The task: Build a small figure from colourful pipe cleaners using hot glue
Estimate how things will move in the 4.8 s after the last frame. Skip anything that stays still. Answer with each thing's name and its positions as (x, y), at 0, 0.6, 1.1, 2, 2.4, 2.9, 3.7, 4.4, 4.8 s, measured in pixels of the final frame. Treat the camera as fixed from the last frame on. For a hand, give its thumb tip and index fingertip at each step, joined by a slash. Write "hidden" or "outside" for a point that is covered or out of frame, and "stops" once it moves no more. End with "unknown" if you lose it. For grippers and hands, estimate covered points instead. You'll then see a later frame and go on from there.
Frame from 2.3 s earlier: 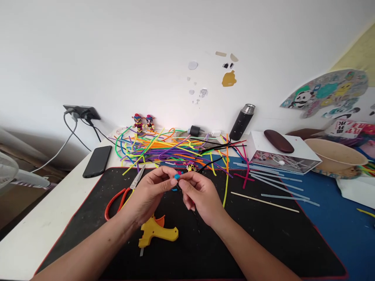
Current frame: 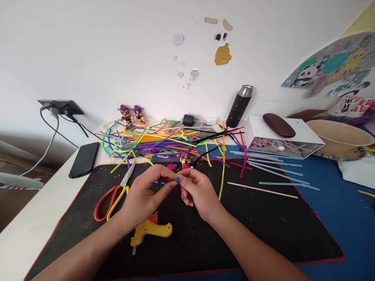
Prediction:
small blue pipe cleaner coil: (176, 180) (173, 174) (175, 175) (178, 175) (178, 175) (177, 177) (178, 178) (197, 172) (192, 178)
left hand: (175, 182)/(177, 179) (174, 176)/(170, 173) (171, 177)/(172, 176) (170, 184)/(179, 182) (172, 186)/(182, 184) (165, 188)/(179, 183) (166, 190)/(180, 181) (184, 190)/(187, 186) (184, 193)/(186, 195)
right hand: (177, 174)/(176, 179) (177, 174)/(175, 178) (176, 176)/(176, 178) (181, 175)/(178, 177) (180, 176)/(178, 178) (179, 177)/(178, 179) (180, 178)/(178, 180) (198, 172)/(197, 174) (194, 178)/(193, 180)

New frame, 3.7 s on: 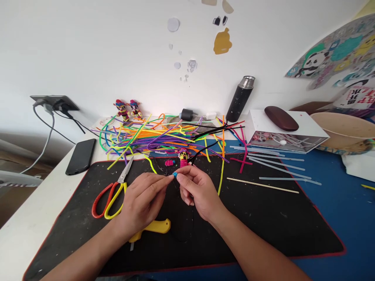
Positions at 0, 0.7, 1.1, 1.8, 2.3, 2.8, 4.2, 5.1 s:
small blue pipe cleaner coil: (175, 175) (194, 168) (190, 174) (169, 163) (169, 164) (168, 166) (170, 166) (171, 170)
small magenta pipe cleaner roll: hidden (184, 190) (185, 190) (163, 161) (165, 164) (166, 166) (166, 166) (168, 170)
left hand: (163, 186)/(177, 177) (182, 187)/(185, 182) (183, 189)/(184, 191) (165, 161)/(164, 159) (167, 164)/(167, 162) (167, 166)/(168, 165) (168, 165)/(167, 162) (170, 171)/(169, 169)
right hand: (177, 174)/(175, 177) (195, 168)/(195, 170) (191, 174)/(191, 177) (170, 163)/(172, 165) (170, 164)/(171, 166) (170, 166)/(171, 169) (173, 166)/(173, 166) (173, 169)/(172, 173)

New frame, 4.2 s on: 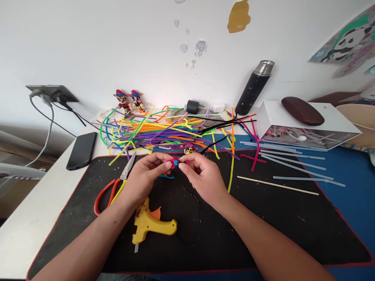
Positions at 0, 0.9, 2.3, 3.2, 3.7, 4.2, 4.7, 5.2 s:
small blue pipe cleaner coil: (176, 163) (177, 168) (175, 165) (176, 164) (179, 171) (181, 164) stops
small magenta pipe cleaner roll: (172, 163) (174, 168) (172, 165) (172, 164) (175, 171) (176, 165) (175, 165) (173, 165)
left hand: (174, 162)/(172, 159) (177, 169)/(175, 166) (173, 166)/(171, 164) (175, 165)/(172, 162) (176, 169)/(177, 171) (174, 163)/(175, 166) (180, 171)/(181, 164) (176, 178)/(183, 177)
right hand: (180, 164)/(179, 163) (179, 167)/(178, 171) (183, 166)/(178, 165) (186, 163)/(182, 165) (190, 158)/(186, 164) (188, 160)/(184, 164) (182, 167)/(179, 170) (176, 174)/(173, 174)

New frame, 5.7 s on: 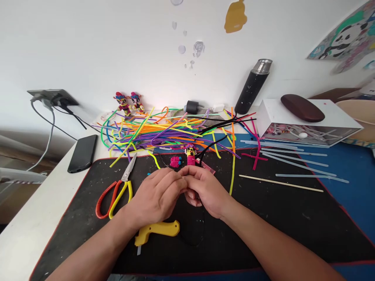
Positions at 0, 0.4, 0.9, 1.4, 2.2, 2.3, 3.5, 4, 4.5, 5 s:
right hand: (178, 178)/(177, 178) (185, 165)/(183, 169) (183, 168)/(181, 172) (182, 167)/(180, 173) (179, 170)/(178, 176) (179, 171)/(178, 176) (179, 170)/(178, 176) (175, 175)/(174, 179) (180, 174)/(177, 180) (178, 174)/(177, 181)

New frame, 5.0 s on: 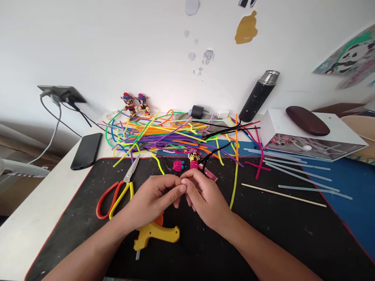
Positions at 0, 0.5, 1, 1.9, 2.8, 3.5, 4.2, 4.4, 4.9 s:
small blue pipe cleaner coil: (183, 167) (183, 167) (183, 167) (183, 167) (181, 168) (189, 176) stops
small magenta pipe cleaner roll: (178, 168) (178, 168) (178, 168) (178, 167) (177, 170) (180, 178) stops
left hand: (186, 186)/(179, 205) (184, 187)/(176, 206) (183, 188)/(175, 204) (176, 168)/(177, 166) (177, 170)/(175, 170) (177, 177)/(180, 176) (177, 181)/(179, 182) stops
right hand: (183, 179)/(181, 186) (184, 183)/(180, 188) (181, 183)/(177, 188) (184, 178)/(181, 183) (184, 176)/(182, 172) (182, 176)/(181, 179) (180, 180)/(180, 184) stops

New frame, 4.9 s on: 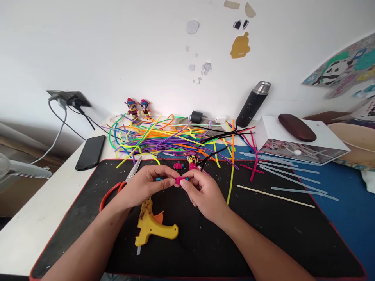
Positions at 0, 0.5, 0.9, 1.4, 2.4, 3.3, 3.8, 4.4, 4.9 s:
small blue pipe cleaner coil: (187, 179) (185, 182) (185, 182) (186, 179) (186, 181) (185, 180) (178, 171) (183, 171) (182, 169)
small magenta pipe cleaner roll: (179, 180) (178, 183) (178, 184) (179, 180) (179, 182) (180, 180) (173, 172) (179, 172) (177, 170)
left hand: (178, 181)/(180, 181) (178, 182)/(178, 185) (178, 182)/(177, 186) (177, 177)/(178, 179) (178, 179)/(178, 184) (179, 180)/(179, 180) (173, 169)/(173, 170) (177, 168)/(176, 173) (176, 166)/(175, 171)
right hand: (180, 179)/(179, 184) (178, 182)/(177, 186) (177, 184)/(176, 187) (180, 179)/(179, 183) (179, 182)/(179, 186) (179, 181)/(179, 184) (190, 167)/(187, 173) (193, 164)/(189, 173) (191, 163)/(190, 172)

